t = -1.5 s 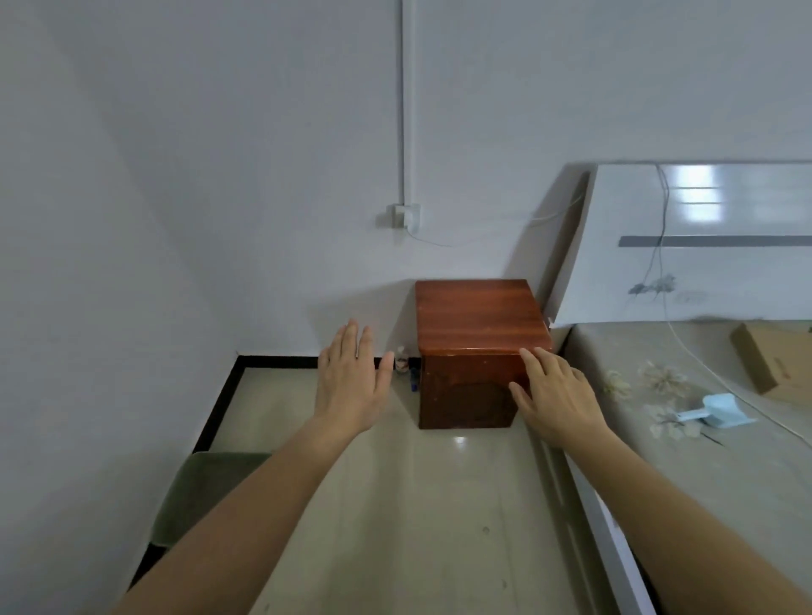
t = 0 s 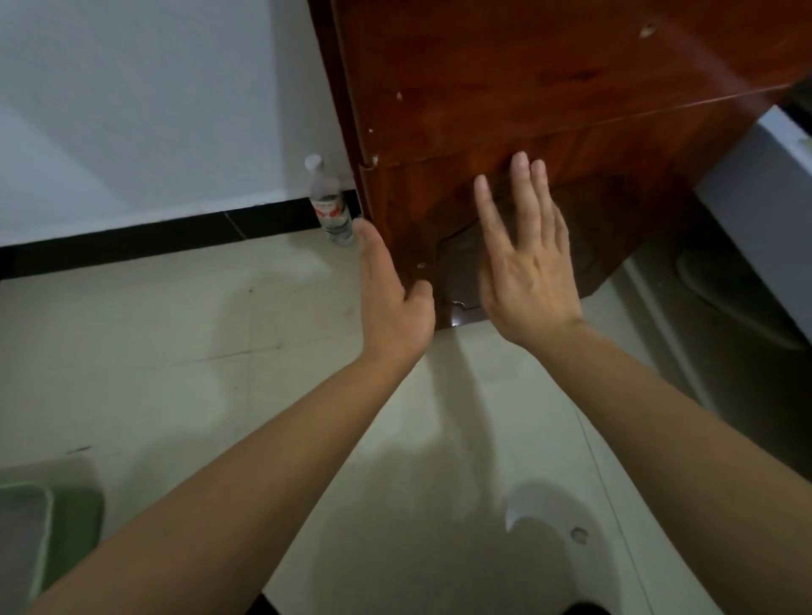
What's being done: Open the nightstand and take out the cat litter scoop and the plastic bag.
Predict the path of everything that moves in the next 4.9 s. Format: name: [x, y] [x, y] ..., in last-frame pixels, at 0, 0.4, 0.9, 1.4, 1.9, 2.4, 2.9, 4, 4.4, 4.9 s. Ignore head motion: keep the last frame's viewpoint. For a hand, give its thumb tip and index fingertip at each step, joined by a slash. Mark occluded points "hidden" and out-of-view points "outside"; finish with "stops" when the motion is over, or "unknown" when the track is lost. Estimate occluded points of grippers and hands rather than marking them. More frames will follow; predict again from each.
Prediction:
red-brown wooden nightstand door: [520, 222] [520, 222] [504, 233] [510, 255] [548, 333] [811, 396] outside [719, 263] stops
white slotted litter scoop: hidden hidden hidden hidden [453, 298] [453, 298] [453, 298] [443, 232] [482, 209] [565, 215]
translucent plastic bag with red print: hidden hidden hidden hidden hidden [461, 260] [461, 260] [461, 260] [461, 260] [487, 231]
left hand: [423, 274]/[368, 211] [504, 331]/[504, 280] [404, 274]/[379, 222] [388, 289]/[390, 253] [372, 246]/[395, 175] [423, 244]/[441, 127] [406, 236]/[441, 132] [390, 274]/[391, 241] [390, 284]/[390, 249] [465, 306]/[441, 264]
right hand: [488, 249]/[489, 180] [541, 255]/[534, 182] [526, 242]/[530, 150] [544, 192]/[544, 137] [520, 248]/[554, 230] outside outside [456, 276]/[463, 260] [490, 238]/[488, 249] [556, 244]/[548, 256]

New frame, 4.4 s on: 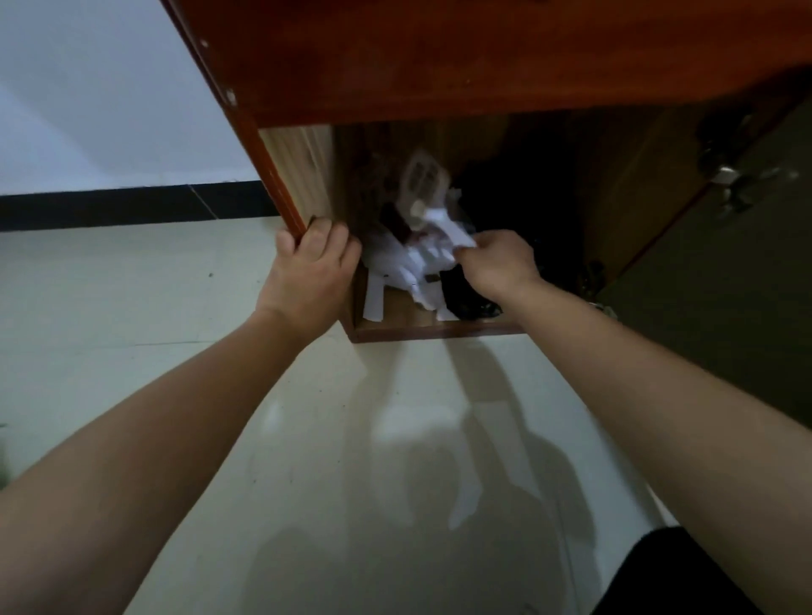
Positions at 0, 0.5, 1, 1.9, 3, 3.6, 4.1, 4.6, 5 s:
red-brown wooden nightstand door: [730, 292] [730, 292] [730, 292] [730, 292] outside [462, 357] [457, 254] [445, 270] [445, 270]
white slotted litter scoop: [434, 205] [527, 219] [450, 237] [259, 442] [270, 449] [270, 449] [270, 449] [270, 449] [258, 436]
translucent plastic bag with red print: [393, 209] [416, 226] [387, 252] [197, 415] hidden [193, 393] [193, 393] [193, 393] [209, 387]
left hand: [334, 287]/[337, 245] [427, 324]/[405, 270] [352, 337]/[337, 355] [158, 504]/[152, 503] [332, 233]/[243, 161] [290, 326]/[360, 338] [252, 199]/[310, 204] [109, 394]/[120, 360] [194, 474]/[178, 453]
right hand: [460, 246]/[459, 259] [539, 262]/[529, 276] [479, 283]/[485, 285] [302, 494]/[309, 497] outside [532, 159]/[568, 231] [414, 210]/[472, 163] [238, 372]/[276, 332] [244, 484]/[292, 425]

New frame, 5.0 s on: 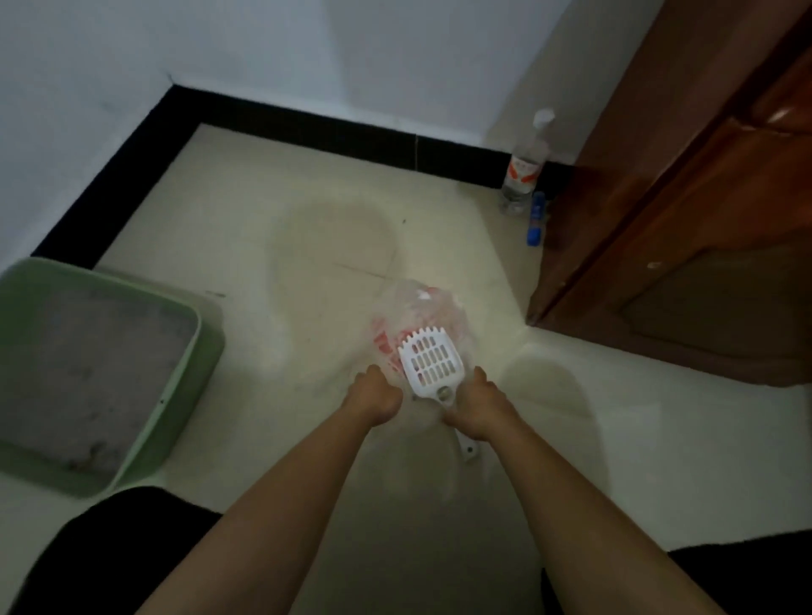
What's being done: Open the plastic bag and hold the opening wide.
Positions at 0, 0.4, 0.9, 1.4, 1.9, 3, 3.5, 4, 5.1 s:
white slotted litter scoop: [438, 378] [385, 347] [154, 481] [188, 527] [206, 529] stops
translucent plastic bag with red print: [412, 323] [333, 361] [71, 605] outside outside [8, 593] [27, 572] [57, 568] [50, 595]
left hand: [393, 391]/[371, 369] [350, 410]/[361, 406] outside outside outside outside outside outside/[55, 611] outside
right hand: [436, 414]/[471, 379] [390, 368]/[412, 328] [163, 516]/[160, 437] [194, 554]/[188, 485] outside [35, 538]/[8, 553] [72, 528]/[56, 527] [131, 536]/[114, 523] [130, 550]/[88, 575]

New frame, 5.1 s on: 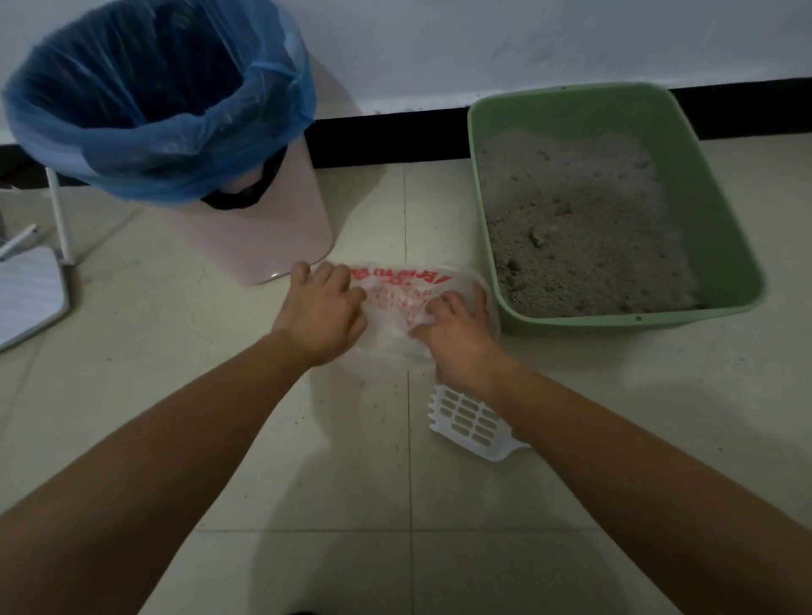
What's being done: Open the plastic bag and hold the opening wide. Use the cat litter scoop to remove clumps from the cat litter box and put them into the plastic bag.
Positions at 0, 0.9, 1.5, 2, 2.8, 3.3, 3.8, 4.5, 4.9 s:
white slotted litter scoop: [478, 425] [478, 425] [478, 425] [478, 425] [478, 425] [478, 425] [478, 425] [692, 190] [744, 213]
translucent plastic bag with red print: [400, 311] [398, 342] [412, 328] [411, 335] [378, 337] [382, 312] [412, 320] [384, 307] [384, 307]
green cat litter box: [603, 212] [603, 212] [603, 212] [603, 212] [603, 212] [603, 212] [603, 212] [581, 216] [600, 234]
left hand: [362, 309]/[358, 294] [373, 400]/[374, 320] [376, 354]/[365, 322] [389, 353]/[382, 308] [354, 324]/[361, 308] [349, 278]/[356, 275] [430, 253]/[434, 248] [508, 251]/[503, 257] [545, 297]/[542, 288]
right hand: [446, 354]/[412, 326] [419, 394]/[415, 306] [496, 449]/[491, 371] [479, 395]/[445, 376] [430, 383]/[405, 280] [440, 318]/[412, 266] [509, 458]/[513, 369] [714, 261]/[714, 270] [767, 282]/[776, 279]

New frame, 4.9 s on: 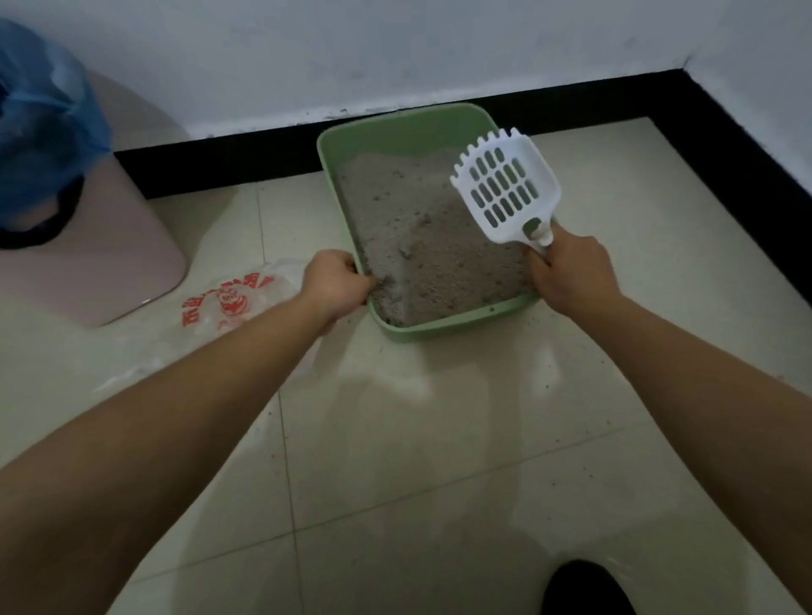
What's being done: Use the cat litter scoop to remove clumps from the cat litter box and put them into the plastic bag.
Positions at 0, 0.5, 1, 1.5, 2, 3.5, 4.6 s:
white slotted litter scoop: [511, 194] [495, 169] [458, 214] [449, 232] [447, 273] [471, 247] [458, 199]
green cat litter box: [429, 226] [469, 242] [473, 239] [471, 238] [464, 237] [468, 236] [472, 233]
left hand: [378, 287]/[375, 279] [381, 241]/[378, 268] [369, 242]/[377, 267] [368, 244]/[380, 268] [369, 245]/[381, 267] [369, 244]/[382, 265] [363, 262]/[385, 270]
right hand: [534, 246]/[545, 242] [508, 177]/[532, 167] [467, 212]/[475, 190] [461, 232]/[461, 213] [462, 274]/[479, 271] [512, 244]/[539, 267] [493, 206]/[508, 248]

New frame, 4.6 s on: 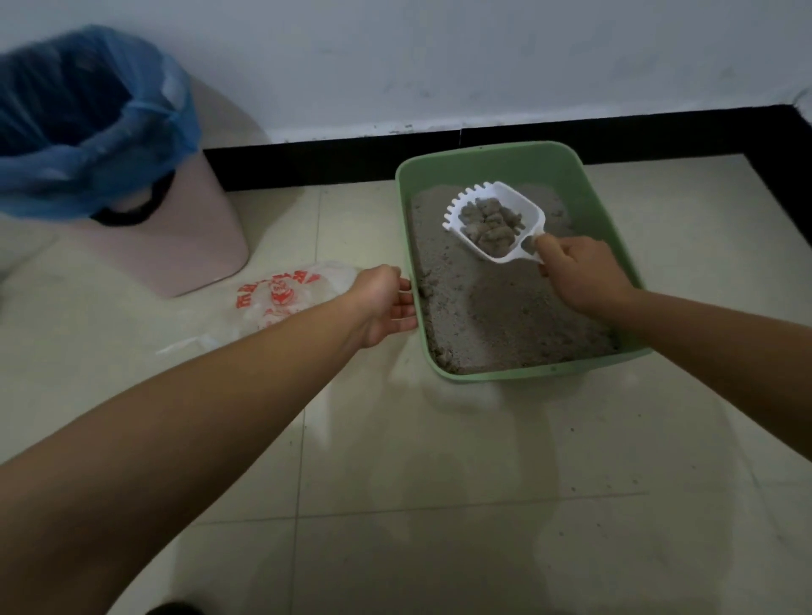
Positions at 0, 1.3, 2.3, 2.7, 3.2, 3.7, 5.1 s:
white slotted litter scoop: [499, 226] [290, 293] [492, 237] [474, 227] [488, 269] [476, 281] [503, 221]
translucent plastic bag with red print: [279, 301] [283, 319] [292, 284] stops
left hand: [398, 274]/[418, 285] [199, 310]/[190, 294] [403, 253]/[403, 274] [409, 259]/[422, 277] [412, 257]/[411, 265] [411, 258]/[416, 276] [393, 251]/[398, 255]
right hand: [533, 237]/[547, 280] [307, 307]/[331, 289] [510, 245]/[536, 252] [485, 237]/[513, 226] [521, 279]/[537, 254] [494, 296]/[514, 271] [534, 230]/[561, 270]

